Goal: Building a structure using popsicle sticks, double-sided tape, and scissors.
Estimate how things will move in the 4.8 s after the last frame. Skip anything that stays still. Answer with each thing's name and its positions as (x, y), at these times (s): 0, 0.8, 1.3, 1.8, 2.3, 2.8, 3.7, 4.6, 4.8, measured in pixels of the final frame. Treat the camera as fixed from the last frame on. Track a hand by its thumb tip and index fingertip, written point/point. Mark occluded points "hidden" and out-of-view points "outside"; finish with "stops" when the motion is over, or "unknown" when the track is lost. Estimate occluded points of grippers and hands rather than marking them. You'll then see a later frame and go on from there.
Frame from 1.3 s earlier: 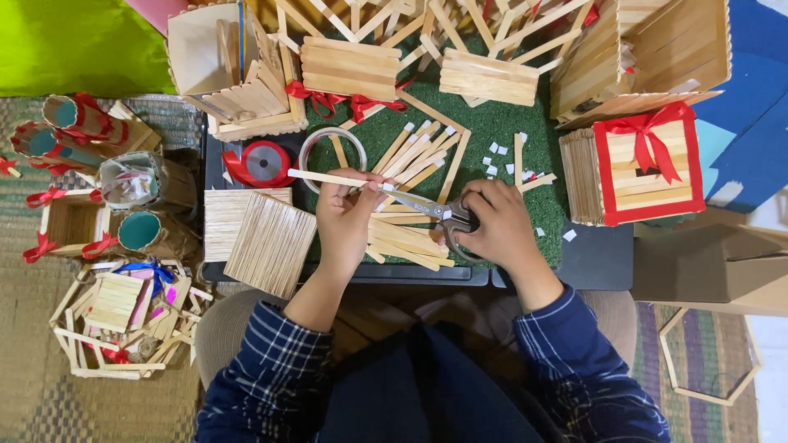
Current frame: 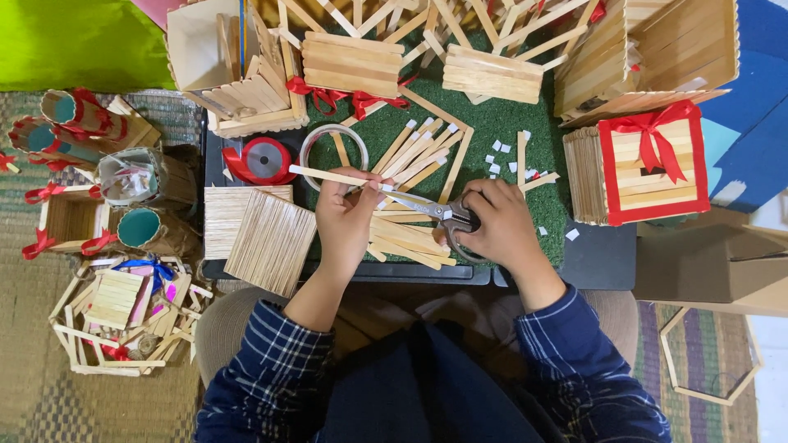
metal scissors: (442, 213) (442, 214) (472, 200) (497, 195) (499, 192) (485, 199) (485, 227) (481, 210) (478, 209)
white double-sided tape roll: (334, 158) (334, 158) (334, 158) (334, 158) (334, 155) (336, 145) (417, 177) (283, 142) (281, 133)
popsicle stick with taped ends: (339, 177) (339, 178) (367, 145) (393, 151) (390, 151) (390, 151) hidden hidden hidden
left hand: (378, 182)/(368, 179) (385, 188)/(362, 179) (372, 175)/(366, 146) (405, 197)/(399, 186) (364, 186)/(357, 178) (362, 175)/(358, 173) (435, 207)/(441, 191) (237, 145)/(255, 137) (257, 152)/(269, 141)
right hand: (453, 232)/(466, 207) (453, 234)/(465, 210) (459, 212)/(487, 204) (461, 212)/(508, 202) (462, 214)/(509, 201) (457, 210)/(494, 201) (473, 204)/(479, 207) (466, 201)/(478, 195) (467, 199)/(474, 195)

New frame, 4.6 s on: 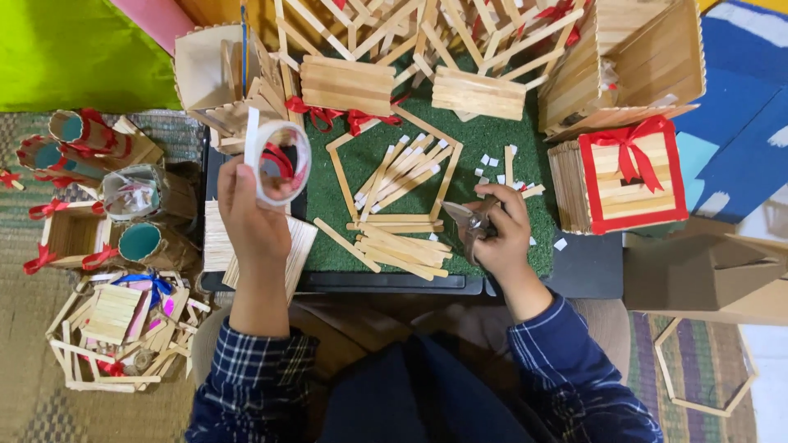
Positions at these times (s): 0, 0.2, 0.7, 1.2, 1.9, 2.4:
metal scissors: (470, 223) (467, 222) (448, 223) (448, 218) (447, 222) (463, 208)
white double-sided tape roll: (278, 161) (276, 153) (363, 158) (383, 169) (384, 171) (336, 161)
left hand: (235, 166)/(252, 158) (254, 172)/(266, 161) (360, 193)/(360, 191) (377, 204)/(377, 197) (381, 208)/(384, 199) (356, 183)/(355, 181)
right hand: (455, 215)/(466, 209) (457, 212)/(463, 209) (424, 248)/(463, 224) (424, 251)/(464, 218) (426, 248)/(464, 223) (451, 216)/(478, 214)

